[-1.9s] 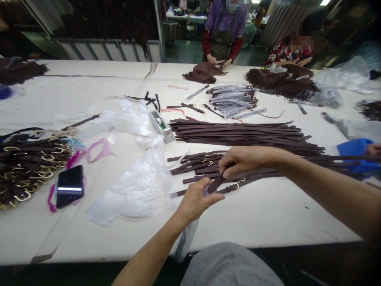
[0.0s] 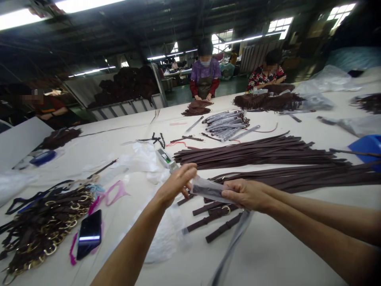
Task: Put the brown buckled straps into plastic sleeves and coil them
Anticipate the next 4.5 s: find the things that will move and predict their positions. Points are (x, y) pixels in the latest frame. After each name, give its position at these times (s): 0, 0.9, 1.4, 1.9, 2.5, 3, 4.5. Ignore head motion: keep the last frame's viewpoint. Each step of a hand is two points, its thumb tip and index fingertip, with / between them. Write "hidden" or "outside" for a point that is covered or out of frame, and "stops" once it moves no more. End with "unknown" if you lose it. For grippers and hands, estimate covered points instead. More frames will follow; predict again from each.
brown strap in clear plastic sleeve: (215, 191) (159, 199) (199, 162) (158, 192) (173, 156) (164, 162) (224, 173)
left hand: (196, 169)/(199, 170) (139, 151)/(155, 141) (150, 207)/(162, 210) (117, 145)/(138, 144) (146, 145)/(143, 148) (123, 164)/(113, 168) (213, 197)/(210, 206)
right hand: (222, 193)/(232, 200) (160, 207)/(159, 210) (168, 155)/(168, 151) (174, 201)/(168, 206) (187, 173)/(193, 178) (196, 159)/(213, 182) (233, 160)/(219, 168)

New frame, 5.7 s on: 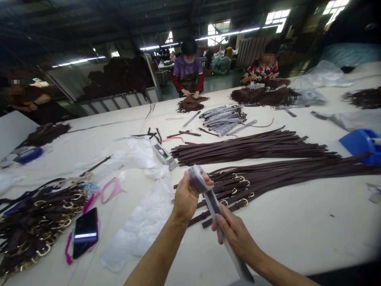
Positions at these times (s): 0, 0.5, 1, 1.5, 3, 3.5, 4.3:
brown strap in clear plastic sleeve: (202, 185) (221, 201) (247, 207) (312, 204) outside (359, 238) (280, 217)
left hand: (187, 171)/(203, 172) (234, 217)/(222, 208) (249, 222)/(243, 224) (310, 199)/(304, 214) outside/(370, 253) (369, 270)/(354, 261) (288, 240)/(284, 236)
right hand: (216, 216)/(210, 209) (254, 204)/(226, 209) (246, 204)/(245, 208) (359, 195)/(337, 197) outside outside/(379, 248) (302, 231)/(298, 235)

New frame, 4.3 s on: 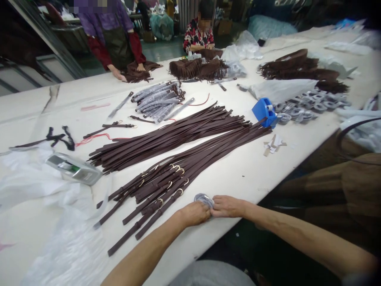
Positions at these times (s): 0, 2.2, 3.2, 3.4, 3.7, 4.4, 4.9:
brown strap in clear plastic sleeve: (204, 201) (204, 183) (206, 179) (202, 181) (202, 183) (200, 187) (199, 185)
small paper strip: (276, 144) (275, 133) (211, 184) (209, 187) (209, 191) (203, 191) (203, 191)
left hand: (210, 220)/(208, 216) (210, 188)/(208, 186) (208, 183)/(208, 186) (208, 187)/(207, 185) (208, 190)/(208, 187) (200, 190)/(202, 188) (204, 195)/(203, 189)
right hand: (216, 211)/(215, 213) (276, 139)/(271, 143) (213, 182)/(213, 187) (213, 186)/(212, 187) (216, 196)/(211, 191) (208, 192)/(205, 195) (207, 190)/(204, 192)

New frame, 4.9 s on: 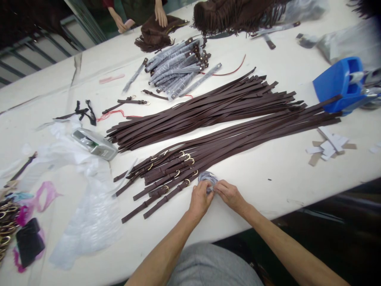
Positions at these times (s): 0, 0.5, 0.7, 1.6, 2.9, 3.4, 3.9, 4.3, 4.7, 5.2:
brown strap in clear plastic sleeve: (208, 181) (206, 182) (206, 181) (208, 181) hidden hidden (214, 175) (206, 178) (194, 189) (183, 198)
small paper strip: (212, 188) (211, 187) (211, 188) (214, 190) hidden hidden (218, 182) (212, 186) (202, 201) (192, 210)
piece of clear tape: hidden hidden hidden hidden hidden (362, 89) (333, 115) (217, 189) (204, 203) (193, 212)

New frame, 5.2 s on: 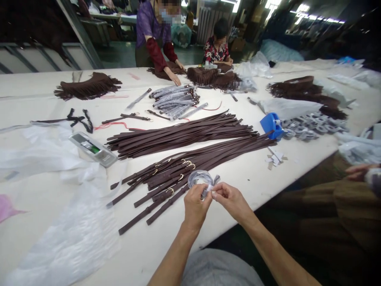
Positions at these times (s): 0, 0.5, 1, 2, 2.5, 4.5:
brown strap in clear plastic sleeve: (201, 182) (206, 184) (214, 192) hidden hidden hidden
clear plastic sleeve: hidden hidden hidden hidden (99, 234) outside
left hand: (209, 193)/(209, 187) (213, 194)/(213, 189) (215, 189)/(210, 197) (196, 190)/(195, 195) (107, 226)/(108, 221) unknown
right hand: (213, 195)/(213, 193) (218, 194)/(225, 188) (216, 194)/(219, 181) (277, 113)/(275, 113) (181, 211)/(180, 209) (146, 229)/(153, 230)

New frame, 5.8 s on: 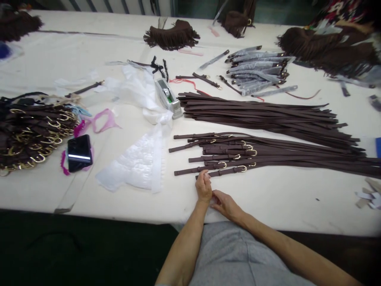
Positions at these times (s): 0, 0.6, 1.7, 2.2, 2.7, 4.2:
clear plastic sleeve: (208, 200) (192, 197) (207, 191) (215, 195) (209, 192) (219, 193)
brown strap with gold buckle: (222, 164) (221, 165) (281, 177) (270, 183) (260, 181) (236, 186)
left hand: (206, 175)/(209, 171) (196, 191)/(197, 195) (206, 193)/(206, 194) (215, 197)/(218, 192) (208, 190)/(213, 188) (232, 202)/(224, 179)
right hand: (213, 203)/(212, 200) (205, 173)/(203, 169) (276, 183)/(260, 179) (260, 189)/(260, 192) (249, 187)/(245, 188) (233, 188)/(236, 185)

